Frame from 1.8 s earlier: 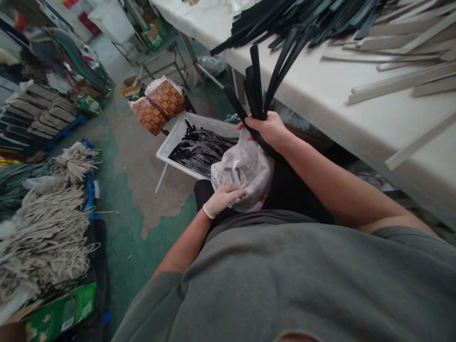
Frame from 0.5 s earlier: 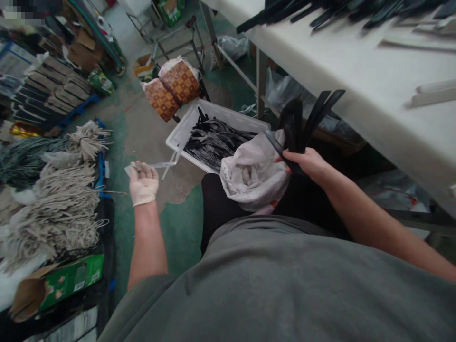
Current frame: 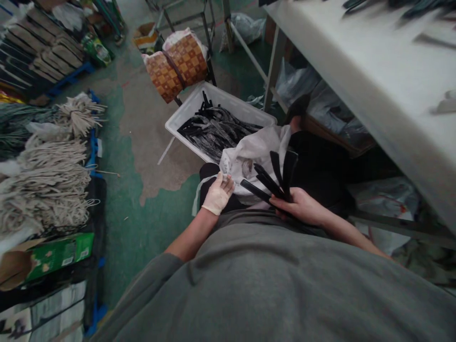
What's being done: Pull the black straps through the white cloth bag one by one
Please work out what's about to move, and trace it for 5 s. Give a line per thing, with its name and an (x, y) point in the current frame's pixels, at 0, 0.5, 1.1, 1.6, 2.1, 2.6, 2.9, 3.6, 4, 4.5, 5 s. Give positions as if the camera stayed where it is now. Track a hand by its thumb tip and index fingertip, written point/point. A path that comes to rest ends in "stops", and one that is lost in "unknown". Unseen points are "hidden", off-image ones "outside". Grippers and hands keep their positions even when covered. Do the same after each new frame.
bundle of black straps: (283, 190) (262, 188) (265, 184) (260, 187) (258, 187) (258, 189) (257, 189) (237, 173) (248, 162) (263, 187) (254, 188)
left hand: (221, 172)/(225, 178) (226, 174)/(228, 180) (224, 177)/(226, 182) (224, 179)/(227, 182) (225, 181)/(229, 179) (226, 183)/(230, 181) (221, 184)/(227, 182) (238, 195)/(245, 195) (229, 179)/(230, 185) (218, 171)/(223, 177) (219, 176)/(221, 181)
right hand: (266, 201)/(274, 205) (256, 193)/(262, 199) (255, 190)/(261, 196) (252, 195)/(258, 200) (253, 195)/(258, 200) (252, 197)/(256, 201) (252, 196)/(258, 201) (226, 183)/(231, 183) (236, 170)/(240, 176) (252, 197)/(261, 204) (250, 195)/(257, 201)

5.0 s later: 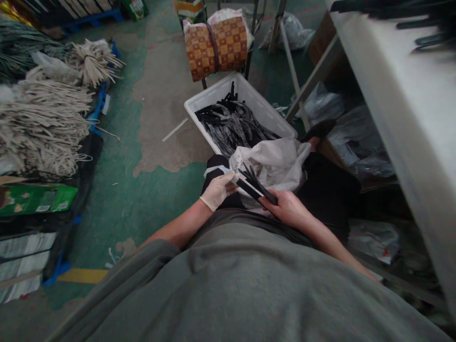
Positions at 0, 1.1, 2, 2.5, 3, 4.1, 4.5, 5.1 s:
bundle of black straps: (266, 194) (262, 195) (259, 192) (251, 183) (255, 185) (260, 183) (275, 190) (264, 183)
clear plastic sleeve: (217, 168) (213, 174) (206, 174) (211, 170) (193, 158) (219, 162) (230, 174) (228, 153)
single black strap: (249, 190) (246, 190) (243, 190) (236, 180) (239, 184) (246, 181) (249, 192) (245, 173)
left hand: (234, 171)/(234, 176) (234, 174)/(231, 180) (231, 175)/(229, 176) (238, 180)/(236, 181) (231, 173)/(232, 176) (251, 182)/(253, 185) (229, 165)/(233, 167) (230, 146)/(236, 148)
right hand: (261, 199)/(266, 207) (257, 200)/(262, 205) (253, 197)/(258, 204) (246, 191)/(251, 198) (246, 189)/(253, 197) (254, 191)/(261, 200) (263, 194)/(265, 205) (254, 185)/(257, 195)

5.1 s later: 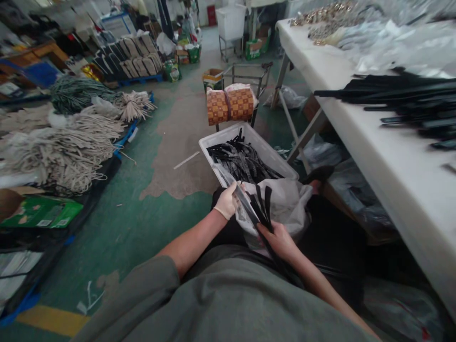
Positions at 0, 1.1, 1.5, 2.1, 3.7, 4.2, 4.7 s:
bundle of black straps: (266, 220) (286, 210) (297, 212) (293, 218) (357, 223) (304, 212) (296, 220)
clear plastic sleeve: (234, 188) (257, 172) (271, 181) (278, 197) (238, 55) (317, 197) (277, 215)
single black strap: (248, 209) (264, 191) (275, 194) (278, 203) (232, 31) (298, 172) (274, 223)
left hand: (236, 182)/(241, 184) (269, 184)/(270, 187) (284, 205)/(282, 199) (275, 195)/(275, 190) (248, 31)/(243, 47) (307, 188)/(296, 187) (266, 149)/(288, 166)
right hand: (257, 222)/(259, 233) (272, 208)/(270, 220) (281, 208)/(273, 216) (276, 210)/(273, 218) (342, 220)/(332, 227) (288, 203)/(278, 202) (280, 225)/(273, 222)

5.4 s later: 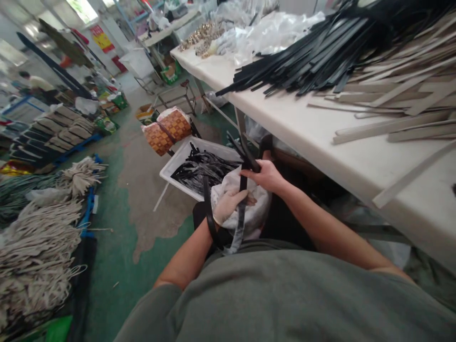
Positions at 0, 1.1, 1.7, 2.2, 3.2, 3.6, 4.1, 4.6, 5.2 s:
bundle of black straps: (251, 162) (267, 147) (289, 178) (295, 180) (245, 199) (245, 188) (243, 177) (249, 164) (247, 194)
clear plastic sleeve: (240, 226) (206, 155) hidden hidden hidden hidden hidden hidden hidden
single black strap: (240, 226) (200, 156) hidden hidden hidden hidden hidden hidden hidden
clear plastic sleeve: hidden hidden hidden hidden (221, 171) (220, 169) (230, 185) (249, 207) (248, 215)
left hand: (251, 192)/(254, 201) (168, 162)/(169, 155) (237, 194)/(234, 202) (245, 198)/(243, 204) (227, 183)/(225, 177) (238, 190)/(234, 181) (248, 200)/(247, 199) (258, 220)/(258, 223) unknown
right hand: (241, 171)/(247, 173) (253, 149)/(254, 152) (275, 183)/(274, 182) (280, 184)/(279, 184) (234, 214)/(237, 218) (234, 203)/(238, 200) (235, 186)/(239, 186) (239, 173)/(243, 174) (244, 207)/(248, 206)

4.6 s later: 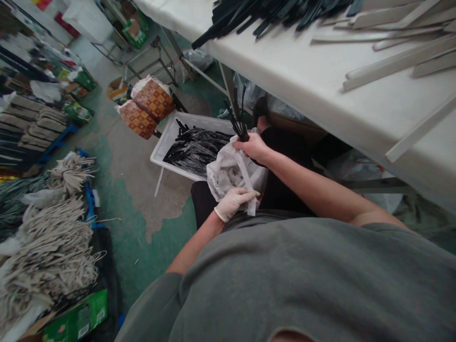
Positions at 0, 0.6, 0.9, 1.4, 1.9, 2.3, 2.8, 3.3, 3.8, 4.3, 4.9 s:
bundle of black straps: (242, 133) (243, 167) (247, 162) (260, 162) (265, 175) (258, 186) (251, 184) (266, 188) (250, 179) (223, 194) (235, 197)
clear plastic sleeve: (247, 181) (246, 189) (246, 193) (218, 179) (200, 178) (202, 180) (208, 171) (202, 175) (214, 174) (158, 199) (193, 205)
single black strap: hidden hidden hidden (246, 163) (247, 176) (242, 186) (239, 190) (237, 189) (238, 183) (206, 200) (224, 204)
right hand: (232, 145)/(236, 145) (241, 181)/(245, 180) (243, 175)/(245, 174) (249, 165)/(247, 175) (252, 178)/(252, 190) (245, 193)/(254, 207) (239, 193)/(250, 207) (259, 201)/(264, 202) (245, 189)/(254, 196) (218, 201)/(229, 206) (231, 205)/(241, 209)

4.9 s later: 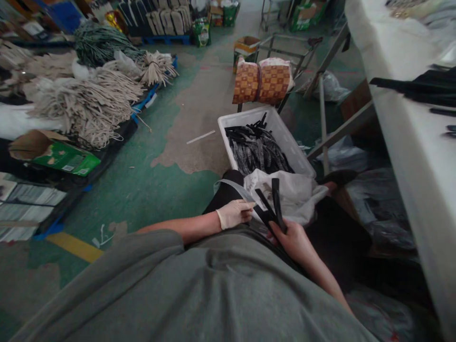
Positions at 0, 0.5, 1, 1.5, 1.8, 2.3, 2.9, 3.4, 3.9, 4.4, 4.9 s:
bundle of black straps: (279, 220) (287, 224) (284, 213) (283, 215) (304, 233) (322, 223) (342, 211) (294, 207) (277, 210) (346, 210) (411, 213)
clear plastic sleeve: (235, 186) (240, 186) (249, 188) (246, 189) (245, 202) (251, 187) (272, 219) (272, 209) (286, 190) (276, 202) (281, 217)
single black strap: (261, 214) (268, 218) (272, 211) (270, 209) (258, 221) (240, 226) (277, 221) (257, 223) (272, 219) (286, 193) (311, 212)
left hand: (257, 202)/(248, 205) (265, 209)/(256, 210) (273, 211)/(264, 213) (266, 210)/(271, 212) (240, 178)/(248, 183) (265, 175)/(270, 174) (288, 216)/(285, 220) (296, 189)/(296, 193) (301, 170)/(298, 172) (292, 196)/(288, 195) (285, 220)/(281, 220)
right hand: (269, 221)/(271, 233) (274, 225)/(276, 237) (275, 219)/(276, 229) (275, 219)/(272, 213) (285, 237)/(280, 237) unknown

